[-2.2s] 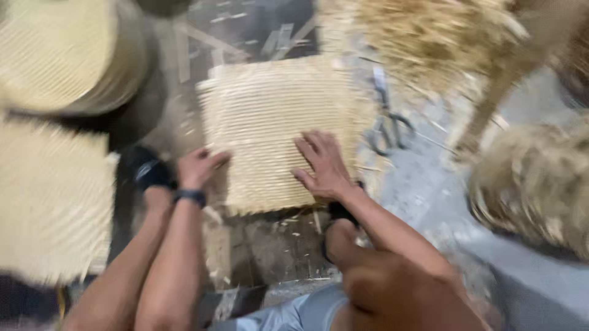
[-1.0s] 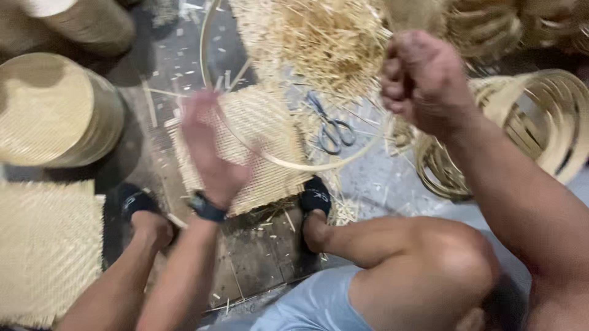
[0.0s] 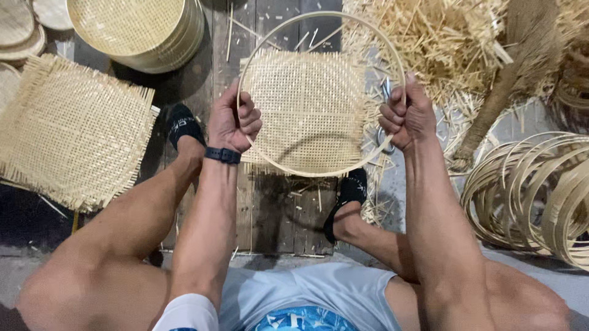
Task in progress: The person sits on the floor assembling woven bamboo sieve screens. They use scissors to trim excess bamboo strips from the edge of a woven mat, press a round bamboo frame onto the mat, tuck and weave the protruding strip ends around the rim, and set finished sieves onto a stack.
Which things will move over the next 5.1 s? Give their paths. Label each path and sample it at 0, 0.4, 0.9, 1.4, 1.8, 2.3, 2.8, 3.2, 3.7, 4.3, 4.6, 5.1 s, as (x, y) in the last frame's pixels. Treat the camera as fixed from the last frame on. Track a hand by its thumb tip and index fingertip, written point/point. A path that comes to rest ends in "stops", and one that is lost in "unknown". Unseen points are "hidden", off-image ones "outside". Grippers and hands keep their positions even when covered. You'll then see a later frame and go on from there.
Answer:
woven bamboo mat: (302, 112) (302, 112) (302, 112) (302, 112) (302, 112) (302, 112) (299, 101) (297, 105) (293, 111) (293, 103) (293, 97) (292, 90)
round bamboo hoop: (322, 94) (299, 97) (290, 100) (283, 104) (285, 102) (288, 95) (289, 86) (294, 85) (293, 100) (292, 100) (293, 97) (292, 90)
left hand: (233, 79)/(244, 98) (228, 91)/(232, 86) (239, 104)/(232, 97) (234, 109)/(230, 104) (236, 108)/(232, 103) (238, 96)/(230, 85) (280, 37)/(282, 35) (290, 28)/(282, 45) (287, 34)/(280, 49) (254, 38)/(251, 52) (216, 85)/(215, 94) (224, 63)/(239, 77)
right hand: (414, 74)/(397, 97) (367, 99)/(369, 94) (342, 106)/(345, 98) (337, 105)/(342, 100) (338, 103)/(344, 100) (296, 124)/(312, 87) (261, 135)/(266, 112) (307, 29)/(306, 30) (338, 54)/(336, 74) (337, 47)/(336, 68) (418, 59)/(434, 70) (349, 79)/(343, 94)

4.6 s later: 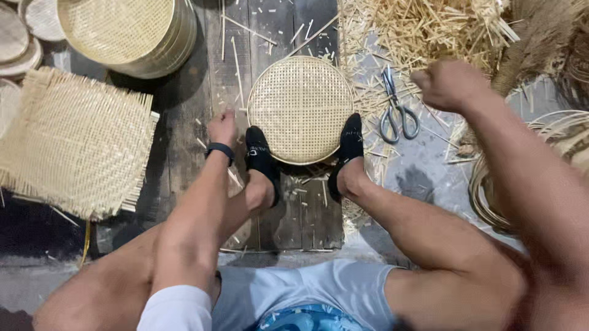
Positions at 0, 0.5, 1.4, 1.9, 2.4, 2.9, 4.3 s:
woven bamboo mat: (302, 110) (300, 103) (307, 117) (307, 125) (312, 117) (312, 117) (306, 124)
round bamboo hoop: (302, 110) (300, 103) (307, 117) (307, 125) (311, 117) (310, 116) (306, 122)
metal scissors: (396, 108) (396, 108) (396, 108) (396, 108) (400, 111) (396, 148) (346, 110)
left hand: (231, 106)/(230, 112) (236, 83)/(250, 94) (295, 120)/(264, 102) (293, 126)/(275, 98) (340, 132)/(332, 91) (340, 138)/(340, 100) (310, 154)/(336, 125)
right hand: (416, 77)/(431, 84) (353, 91)/(347, 104) (333, 110)/(345, 91) (324, 126)/(328, 96) (390, 128)/(417, 117) (394, 153)/(404, 154) (368, 112)/(379, 104)

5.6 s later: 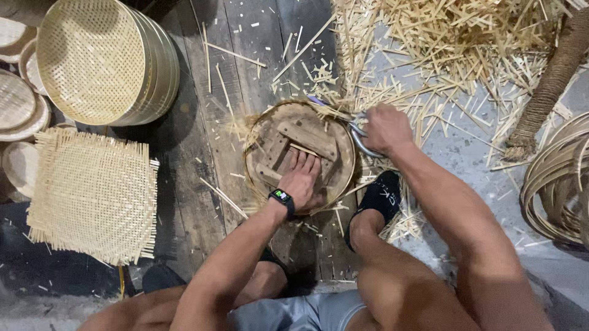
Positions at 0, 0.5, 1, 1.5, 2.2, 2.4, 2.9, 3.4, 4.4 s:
metal scissors: (350, 123) (354, 126) (366, 127) (357, 121) (357, 126) (354, 125) (351, 125) (359, 126) (458, 116)
left hand: (318, 190)/(316, 155) (333, 163)/(294, 131) (325, 184)/(308, 137) (314, 197)/(318, 149) (330, 173)/(302, 140) (333, 179)/(307, 141) (322, 192)/(313, 150) (307, 190)/(322, 158) (308, 154)/(299, 158)
right hand: (368, 133)/(377, 123) (367, 138)/(379, 126) (373, 138)/(388, 127) (366, 133)/(382, 116) (373, 138)/(375, 122) (365, 132)/(375, 123) (368, 130)/(377, 124) (384, 129)/(392, 129) (443, 132)/(482, 123)

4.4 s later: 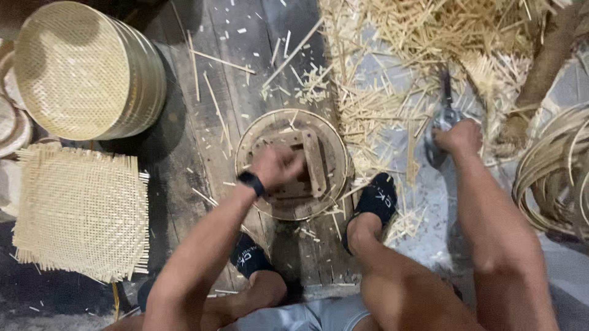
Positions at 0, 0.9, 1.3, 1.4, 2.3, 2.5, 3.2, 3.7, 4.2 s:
woven bamboo mat: (292, 165) (293, 165) (299, 155) (306, 140) (290, 124) (338, 123) (255, 118) (302, 134) (235, 69)
round bamboo hoop: (292, 165) (293, 165) (299, 155) (306, 140) (296, 123) (340, 125) (255, 118) (302, 134) (236, 69)
round wooden mold: (292, 165) (292, 165) (299, 156) (306, 141) (309, 123) (348, 132) (319, 151) (316, 145) (313, 139)
left hand: (299, 159)/(291, 163) (265, 110)/(259, 125) (250, 137)/(246, 141) (250, 144)/(247, 149) (277, 173)/(258, 166) (306, 174)/(294, 145) (169, 106)/(189, 109) (317, 137)/(301, 112) (236, 149)/(243, 140)
right hand: (432, 130)/(469, 121) (343, 170)/(350, 170) (352, 156)/(355, 150) (361, 146)/(365, 138) (368, 133)/(358, 121) (357, 140)/(342, 125) (362, 155)/(337, 153) (363, 182)/(369, 188) (361, 173)/(361, 174)

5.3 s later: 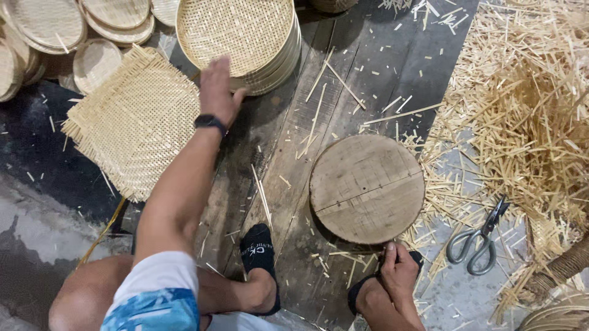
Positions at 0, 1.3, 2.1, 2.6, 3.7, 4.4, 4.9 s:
woven bamboo mat: (136, 121) (369, 190) (364, 191) (369, 196) (352, 196) (355, 210) (355, 210)
left hand: (249, 88)/(225, 52) (294, 142)/(292, 120) (282, 126)/(268, 100) (310, 185)/(301, 178) (291, 183)/(276, 170) (258, 170)/(239, 152) (253, 173)/(237, 156)
right hand: (391, 246)/(388, 246) (406, 225)/(408, 219) (406, 225)/(409, 221) (370, 224)/(389, 205) (447, 260)/(479, 255) outside outside

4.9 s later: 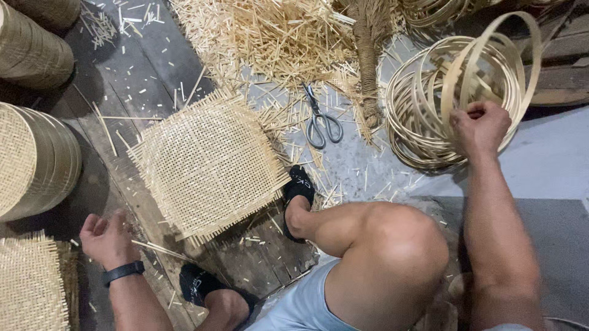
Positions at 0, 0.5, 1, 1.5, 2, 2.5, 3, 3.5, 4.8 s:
woven bamboo mat: (209, 165) (209, 165) (209, 165) (209, 165) (209, 165) (209, 165) (209, 165) (209, 165) (210, 144)
round bamboo hoop: (497, 83) (284, 71) (176, 96) (191, 131) (204, 145) (211, 150) (213, 151) (214, 153) (215, 148)
left hand: (121, 214)/(95, 216) (154, 140)/(156, 121) (97, 153)/(116, 153) (99, 151)/(110, 168) (118, 162)/(134, 171) (167, 177)/(161, 176) (168, 175)/(160, 174) (170, 176)/(166, 178) (186, 107)/(187, 102)
right hand: (457, 111)/(464, 112) outside/(384, 9) (249, 36)/(233, 56) (243, 68)/(243, 85) (236, 101)/(230, 83) (254, 129)/(253, 122) (261, 133)/(264, 129) (262, 137)/(263, 133) (228, 203)/(210, 177)

